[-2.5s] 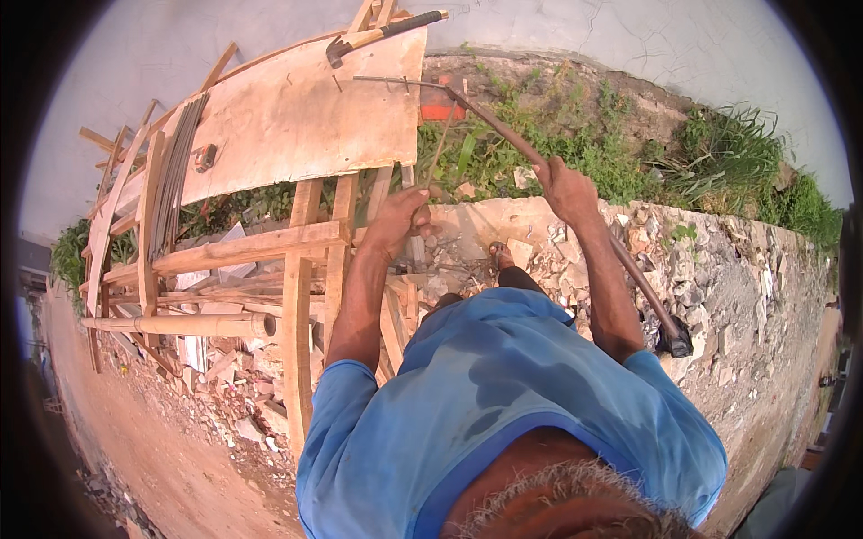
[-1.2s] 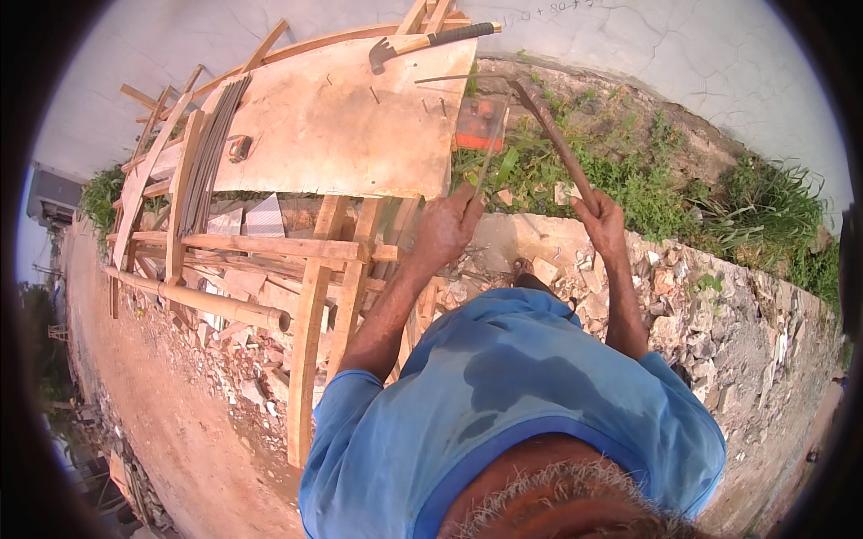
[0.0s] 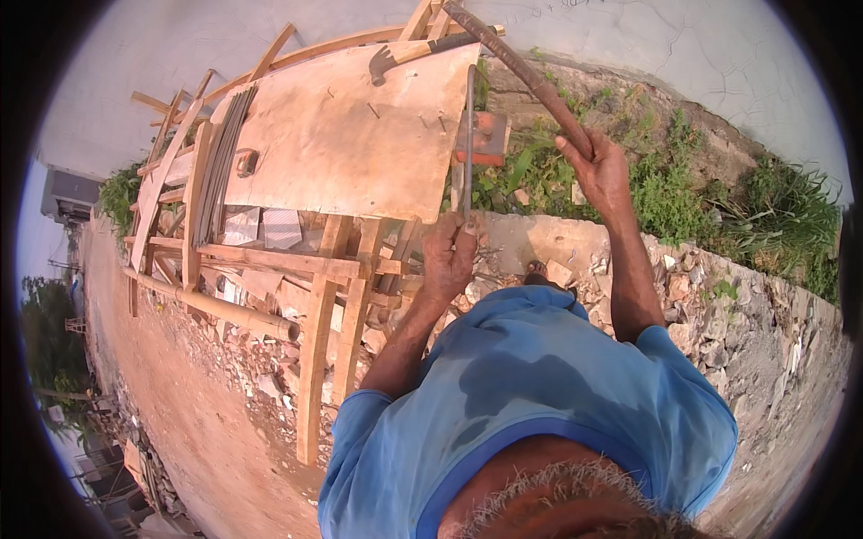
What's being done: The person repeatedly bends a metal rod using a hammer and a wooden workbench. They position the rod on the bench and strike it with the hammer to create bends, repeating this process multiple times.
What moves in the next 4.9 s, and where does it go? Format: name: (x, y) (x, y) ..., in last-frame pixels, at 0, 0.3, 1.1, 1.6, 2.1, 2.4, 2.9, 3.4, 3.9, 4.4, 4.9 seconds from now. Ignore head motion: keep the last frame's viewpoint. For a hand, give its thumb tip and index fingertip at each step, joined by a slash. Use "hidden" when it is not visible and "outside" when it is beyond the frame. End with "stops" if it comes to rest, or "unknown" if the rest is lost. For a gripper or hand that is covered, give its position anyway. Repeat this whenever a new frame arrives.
long rusty rebar bending bar: (584, 147) (544, 131) (548, 136) (536, 138) (548, 140) (603, 141) (586, 122) (579, 109) (584, 111) (601, 141) (615, 198)
thin bent metal rod: (469, 115) (460, 97) (441, 127) (439, 129) (440, 128) (441, 127) (441, 127) (442, 126) (442, 126) (445, 122) (459, 117)
left hand: (473, 223)/(469, 233) (532, 204)/(522, 191) (423, 155)/(419, 146) (427, 148)/(424, 138) (426, 145)/(424, 138) (426, 142)/(425, 136) (427, 142)/(425, 135) (428, 142)/(426, 135) (427, 142)/(427, 134) (429, 138)/(428, 130) (435, 132)/(436, 124)
right hand: (555, 141)/(565, 128) (508, 144)/(506, 140) (528, 146)/(529, 148) (522, 152)/(525, 154) (537, 150)/(542, 155) (601, 143)/(613, 157) (588, 119)/(607, 123) (578, 115)/(588, 113) (579, 117)/(599, 118) (588, 140)/(611, 151) (588, 183)/(611, 210)

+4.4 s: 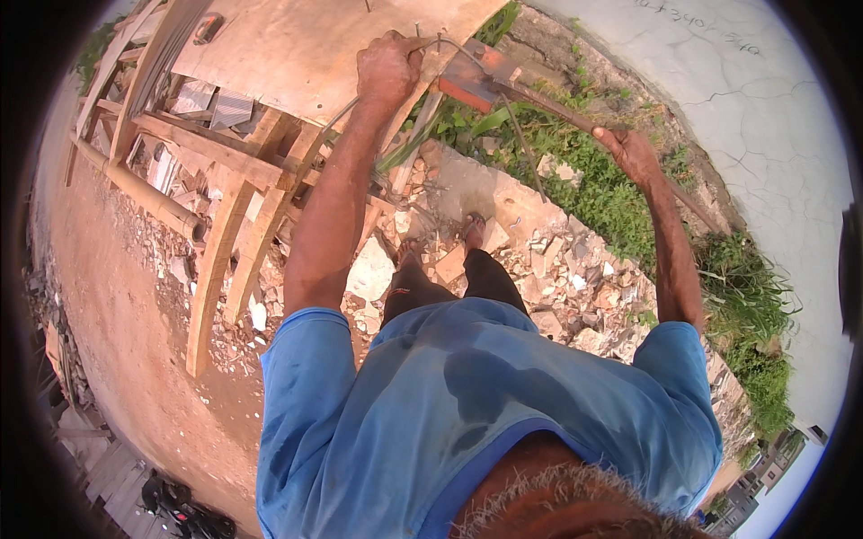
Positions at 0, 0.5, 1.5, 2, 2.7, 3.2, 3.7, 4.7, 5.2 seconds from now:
long rusty rebar bending bar: (607, 137) (595, 201) (586, 225) (561, 251) (547, 249) (549, 252) (527, 265) (548, 292) (532, 271)
thin bent metal rod: (445, 42) (463, 42) (470, 50) stops
left hand: (419, 52)/(422, 43) (429, 47)/(434, 39) (424, 50)/(431, 42) (427, 51)/(439, 39) (435, 53)/(445, 39) (432, 53)/(444, 42) (432, 54)/(446, 40) (431, 52)/(442, 43) (430, 51)/(435, 42)
right hand: (595, 130)/(610, 151) (575, 173)/(584, 209) (614, 321)/(621, 335) (572, 344)/(574, 368) (540, 349)/(539, 366) (546, 361)/(546, 383) (513, 368)/(514, 386) (540, 396)/(544, 420) (508, 367)/(531, 382)

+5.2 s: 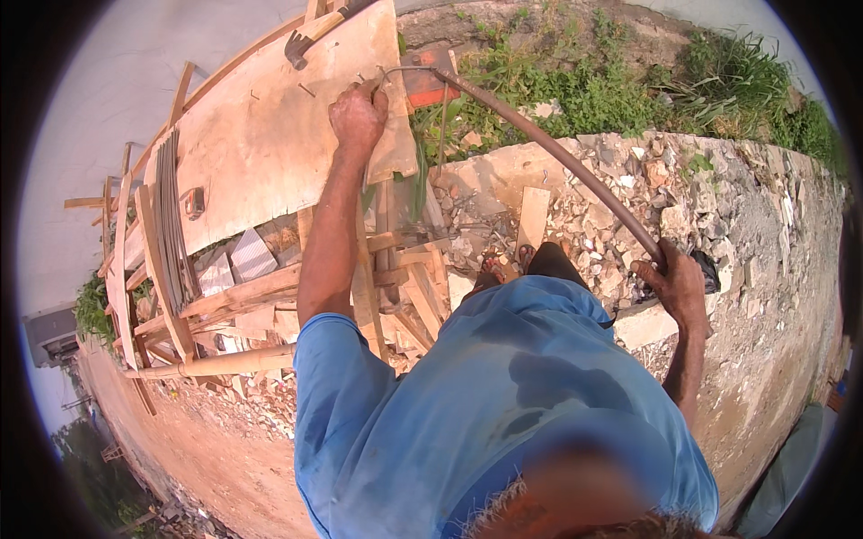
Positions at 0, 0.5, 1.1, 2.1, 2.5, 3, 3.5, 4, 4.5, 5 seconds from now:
long rusty rebar bending bar: (587, 177) (537, 134) (454, 66) (454, 54) (478, 62) (480, 83) (549, 29) (525, 26) (503, 19) (517, 26)
thin bent metal rod: (409, 69) (397, 76) (390, 66) (386, 46) (395, 72) (429, 55) (425, 99) (434, 91) stops
left hand: (379, 92)/(376, 84) (373, 99)/(366, 101) (369, 110)/(372, 110) (390, 53)/(387, 63) (398, 62)/(383, 60) (453, 36)/(435, 46) (455, 44)/(434, 48) (462, 37)/(436, 44) stops
right hand: (632, 259)/(656, 258) (513, 138)/(530, 146) (438, 77)/(432, 85) (450, 70)/(446, 68) (467, 77)/(470, 85) (469, 94)/(471, 100) (555, 35)/(549, 34) (529, 25)/(545, 24) (505, 22)/(513, 15) (529, 31)/(530, 21)

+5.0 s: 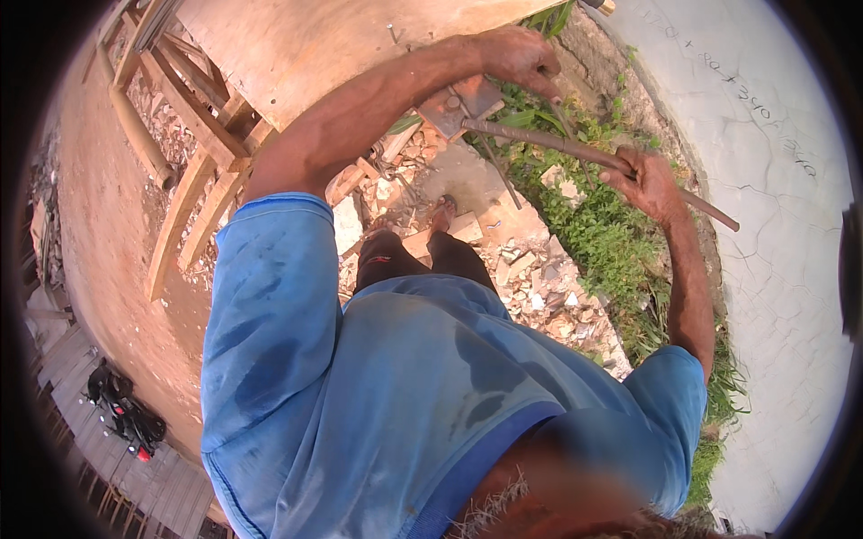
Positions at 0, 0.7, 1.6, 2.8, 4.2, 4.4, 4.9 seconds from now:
long rusty rebar bending bar: (607, 160) (579, 227) (483, 276) (633, 178) (517, 123) (487, 128) (494, 152)
thin bent metal rod: (461, 104) (470, 89) (511, 80) (489, 52) (488, 40) (502, 41) (497, 73)
left hand: (552, 99)/(527, 75) (563, 88)/(558, 78) (579, 88)/(572, 76) (564, 81)/(554, 74) (512, 5)/(498, 7) (519, 31)/(503, 25) (526, 75)/(524, 62)
right hand: (603, 179)/(623, 172) (614, 280)/(619, 283) (461, 323)/(470, 353) (609, 159)/(621, 164) (530, 162)/(540, 148) (521, 173)/(530, 152) (512, 192)/(525, 170)

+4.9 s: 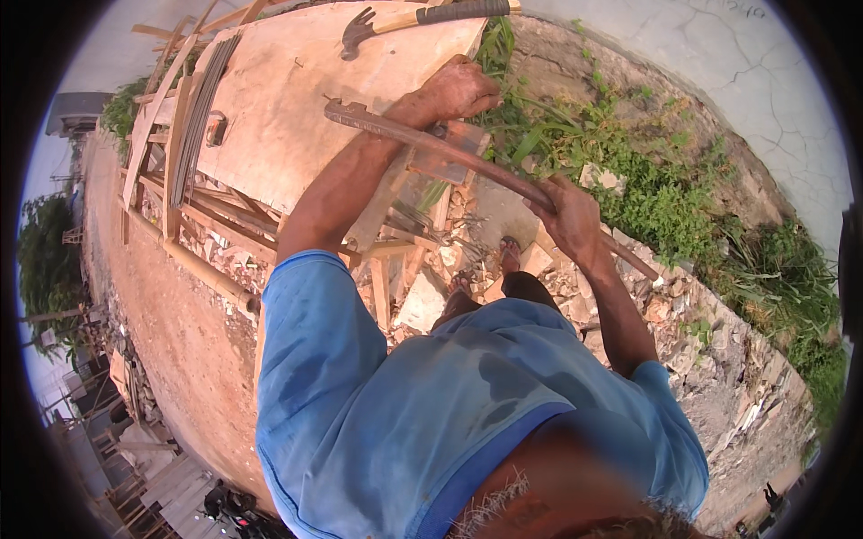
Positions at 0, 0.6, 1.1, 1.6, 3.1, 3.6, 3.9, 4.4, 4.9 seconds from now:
long rusty rebar bending bar: (506, 178) (618, 182) (619, 124) (602, 111) (620, 178) (604, 252) (605, 245) (612, 245) (606, 254)
thin bent metal rod: (475, 113) (453, 135) (456, 141) (454, 143) (457, 123) (474, 115) stops
left hand: (497, 102)/(490, 92) (506, 99)/(494, 91) (509, 94)/(493, 92) (507, 97)/(493, 94) (511, 87)/(505, 79) (520, 81)/(509, 73) (526, 81)/(513, 72) stops
right hand: (537, 203)/(537, 179) (648, 221)/(655, 214) (654, 126)/(657, 113) (631, 98)/(634, 91) (654, 193)/(659, 184) (594, 272)/(623, 282) (599, 271)/(628, 283) (609, 269)/(638, 277) (599, 276)/(625, 289)

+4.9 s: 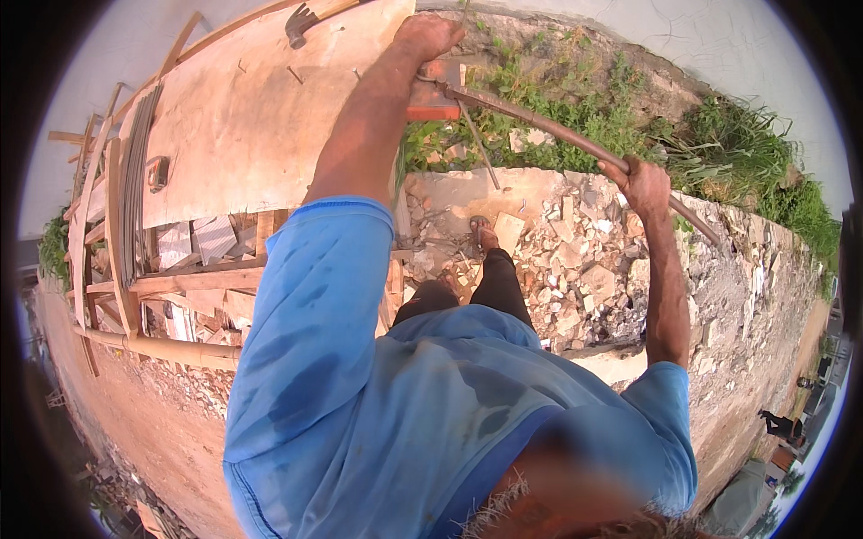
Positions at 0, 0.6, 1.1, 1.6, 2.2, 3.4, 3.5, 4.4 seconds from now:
long rusty rebar bending bar: (593, 148) (570, 202) (561, 213) (572, 262) (527, 371) hidden hidden (549, 169)
thin bent metal rod: (426, 77) (430, 75) (420, 80) (408, 44) hidden hidden hidden hidden
left hand: (465, 34)/(447, 32) (464, 28)/(448, 25) (459, 35)/(446, 33) (436, 19)/(417, 28) (515, 28)/(489, 42) (423, 283)/(421, 285) (430, 286)/(429, 291) (157, 244)/(149, 245)
right hand: (599, 166)/(622, 174) (567, 222)/(593, 246) (559, 235)/(582, 250) (566, 264)/(565, 273) (518, 389)/(517, 391) (599, 278)/(606, 288) (600, 265)/(606, 275) (617, 182)/(622, 193)

